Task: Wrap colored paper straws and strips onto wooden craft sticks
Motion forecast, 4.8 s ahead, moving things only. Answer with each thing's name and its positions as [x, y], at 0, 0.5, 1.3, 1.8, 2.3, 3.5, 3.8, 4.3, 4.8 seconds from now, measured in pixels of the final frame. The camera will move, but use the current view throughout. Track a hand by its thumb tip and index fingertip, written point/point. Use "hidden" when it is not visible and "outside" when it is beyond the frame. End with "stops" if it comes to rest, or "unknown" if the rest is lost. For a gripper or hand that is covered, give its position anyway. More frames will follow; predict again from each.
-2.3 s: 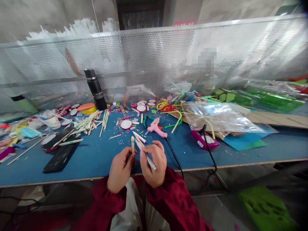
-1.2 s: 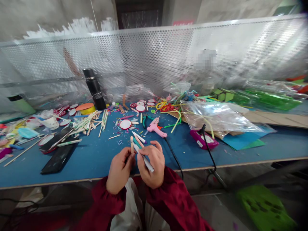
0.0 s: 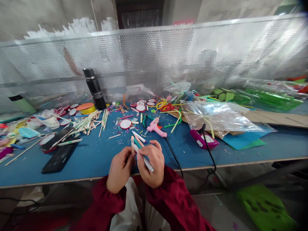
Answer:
white marker: [143, 157] [143, 157] [143, 157] [143, 156] [143, 156] [144, 156] [150, 155] [144, 154] [145, 157]
right hand: [140, 154]/[139, 155] [140, 154]/[139, 156] [140, 153]/[139, 155] [140, 153]/[139, 154] [140, 152]/[139, 153] [141, 152]/[140, 154] [145, 152]/[143, 150] [137, 152]/[136, 152] [143, 156]/[141, 151]

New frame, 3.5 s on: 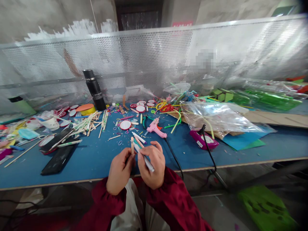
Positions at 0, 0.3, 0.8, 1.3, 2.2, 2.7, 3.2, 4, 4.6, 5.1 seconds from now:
wooden craft stick: [132, 148] [132, 147] [130, 146] [132, 147] [133, 147] [130, 146] [127, 146] stops
white marker: [144, 157] [150, 156] [143, 153] [143, 153] [143, 151] [143, 147] [145, 138] [142, 138] [144, 137] [137, 137]
right hand: [141, 153]/[140, 155] [145, 153]/[143, 151] [137, 153]/[136, 153] [143, 157]/[141, 152] [142, 156]/[140, 156] [143, 155]/[139, 154] [150, 152]/[146, 142] [149, 143]/[148, 143] [151, 142]/[150, 142] [145, 139]/[147, 141]

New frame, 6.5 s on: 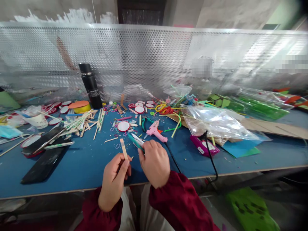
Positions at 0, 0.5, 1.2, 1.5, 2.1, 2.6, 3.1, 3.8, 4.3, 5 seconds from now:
wooden craft stick: [124, 151] [123, 152] [137, 164] [132, 158] [134, 153] [134, 150] [137, 153] [134, 151] stops
teal marker: [136, 143] [145, 139] [146, 146] [145, 146] [149, 164] [155, 160] [153, 158] [151, 159] stops
left hand: [129, 158]/[131, 161] [128, 157]/[132, 161] [140, 172]/[141, 182] [137, 167]/[140, 172] [139, 158]/[139, 162] [138, 156]/[139, 161] [143, 156]/[141, 164] [142, 158]/[139, 166] stops
right hand: [141, 148]/[143, 150] [152, 144]/[150, 146] [154, 147]/[152, 149] [153, 146]/[150, 149] [142, 167]/[143, 152] [153, 158]/[154, 160] [146, 159]/[147, 160] [144, 158]/[145, 161] stops

